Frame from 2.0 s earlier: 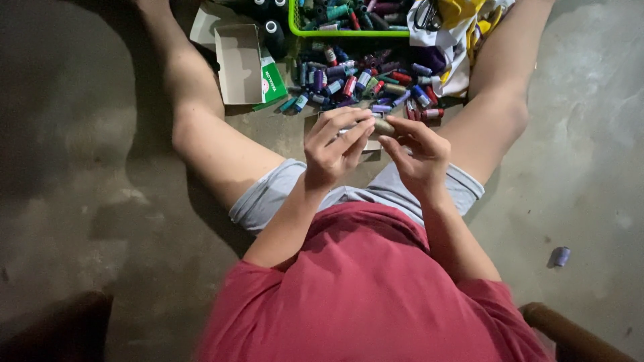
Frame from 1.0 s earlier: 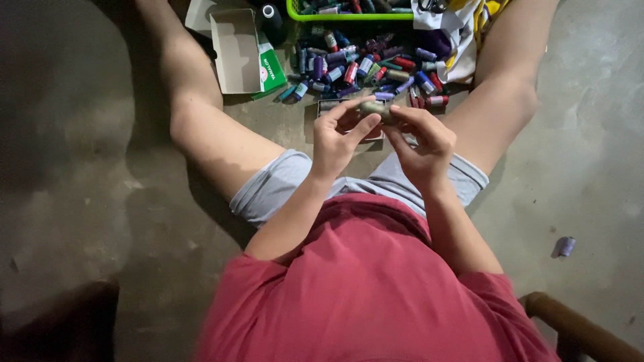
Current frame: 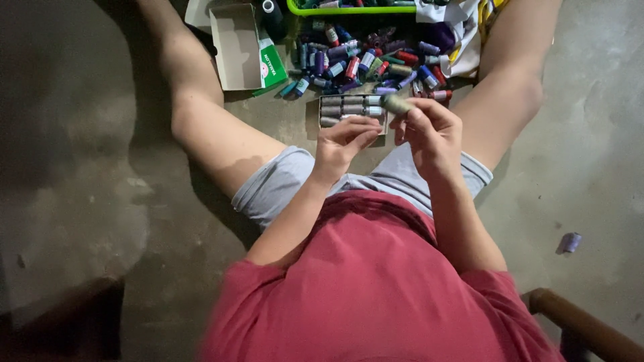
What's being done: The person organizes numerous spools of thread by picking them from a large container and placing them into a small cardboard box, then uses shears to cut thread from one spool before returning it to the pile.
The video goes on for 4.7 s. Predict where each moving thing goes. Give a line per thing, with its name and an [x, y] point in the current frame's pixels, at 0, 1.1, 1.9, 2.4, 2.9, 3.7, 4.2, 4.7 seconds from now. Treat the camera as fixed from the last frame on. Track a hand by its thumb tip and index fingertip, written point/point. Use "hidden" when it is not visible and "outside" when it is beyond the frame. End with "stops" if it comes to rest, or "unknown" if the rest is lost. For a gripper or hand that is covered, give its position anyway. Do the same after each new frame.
olive green thread spool: [399, 106] [380, 111] [369, 109] [372, 104] [366, 105] [370, 113] [368, 109] [356, 103]
left hand: [376, 132]/[376, 126] [371, 118]/[367, 82] [369, 120]/[365, 96] [366, 118]/[366, 122] [362, 119]/[376, 113] [373, 129]/[376, 121] [364, 121]/[373, 122] [353, 118]/[363, 116]
right hand: [408, 109]/[400, 101] [397, 104]/[388, 114] [365, 120]/[366, 123] [383, 123]/[384, 130] [383, 140]/[384, 146] [410, 67]/[409, 69] unknown

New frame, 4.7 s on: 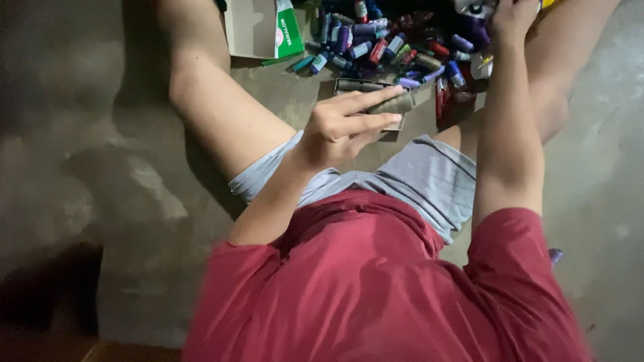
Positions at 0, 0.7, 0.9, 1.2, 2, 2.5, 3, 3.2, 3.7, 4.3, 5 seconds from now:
olive green thread spool: [394, 104] [403, 120] [420, 122] [424, 122] [423, 125] [422, 129] [426, 147] [416, 142] [426, 118] [413, 128] [398, 117]
black-handled shears: hidden [510, 114] [496, 131] [495, 132] [491, 133] [496, 130] [471, 114] [486, 116] [495, 124] [497, 143] [472, 125]
left hand: [388, 120]/[401, 120] [396, 133]/[411, 140] [409, 133]/[424, 142] [415, 134]/[425, 140] [416, 139]/[430, 143] [418, 140]/[430, 145] [419, 155]/[433, 168] [409, 157]/[423, 171] [407, 153]/[416, 155] [407, 140]/[391, 103] [395, 134]/[395, 100]

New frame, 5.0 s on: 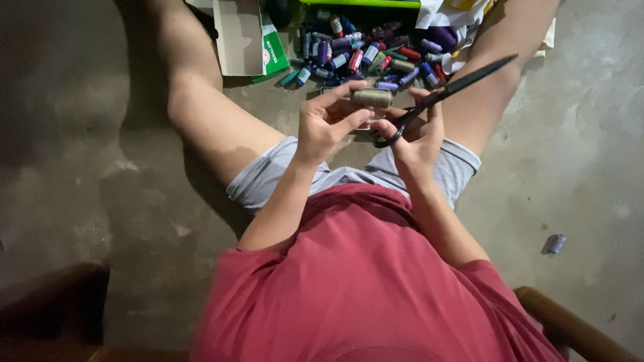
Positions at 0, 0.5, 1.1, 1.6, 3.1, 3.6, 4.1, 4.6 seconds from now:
olive green thread spool: [371, 98] [363, 92] [366, 107] [369, 116] [370, 81] [381, 83] [366, 100] [379, 94]
black-handled shears: [436, 98] [423, 162] [416, 159] [418, 162] [418, 67] stops
left hand: [370, 113]/[367, 83] [364, 111]/[359, 75] [363, 127]/[363, 87] [363, 135]/[365, 95] [370, 99]/[366, 70] [365, 102]/[358, 71] [363, 115]/[366, 78] [364, 120]/[371, 100]
right hand: [375, 123]/[414, 90] [449, 206]/[416, 154] [457, 198]/[411, 157] [455, 198]/[412, 158] [403, 81]/[402, 70] [386, 88]/[386, 80] [372, 99]/[372, 94] [384, 95]/[383, 94]

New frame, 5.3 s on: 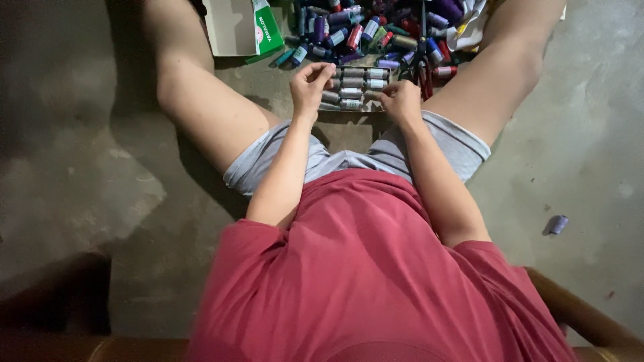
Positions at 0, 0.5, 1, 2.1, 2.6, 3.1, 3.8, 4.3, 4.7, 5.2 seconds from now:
left hand: [332, 66]/[333, 66] [341, 71]/[341, 68] [358, 82]/[356, 75] [361, 96]/[361, 76] [367, 99]/[347, 52] [326, 61]/[322, 57] [331, 62]/[326, 59] [362, 90]/[362, 84] [374, 78]/[375, 73] [402, 6]/[404, 0]
right hand: [375, 93]/[381, 93] [377, 83]/[386, 83] [356, 91]/[355, 90] [362, 94]/[361, 90] [366, 90]/[368, 83] [383, 59]/[382, 56] [420, 82]/[411, 58] [400, 81]/[400, 71] [426, 56]/[416, 52] outside

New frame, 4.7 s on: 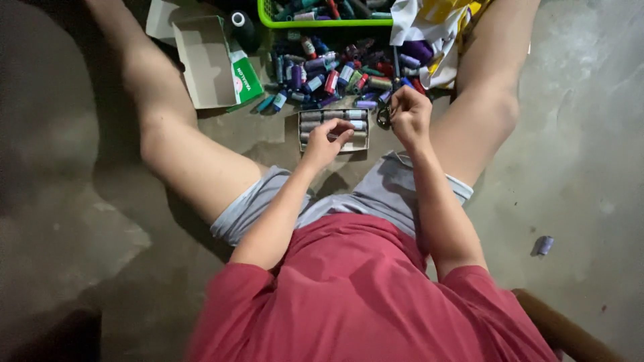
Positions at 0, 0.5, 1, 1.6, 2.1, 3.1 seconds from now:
left hand: [352, 132]/[353, 127] [373, 65]/[375, 59] outside outside outside [403, 3]/outside
right hand: [400, 110]/[389, 108] [410, 52]/[411, 33] [397, 24]/[399, 15] [422, 14]/outside [421, 13]/outside [433, 9]/outside

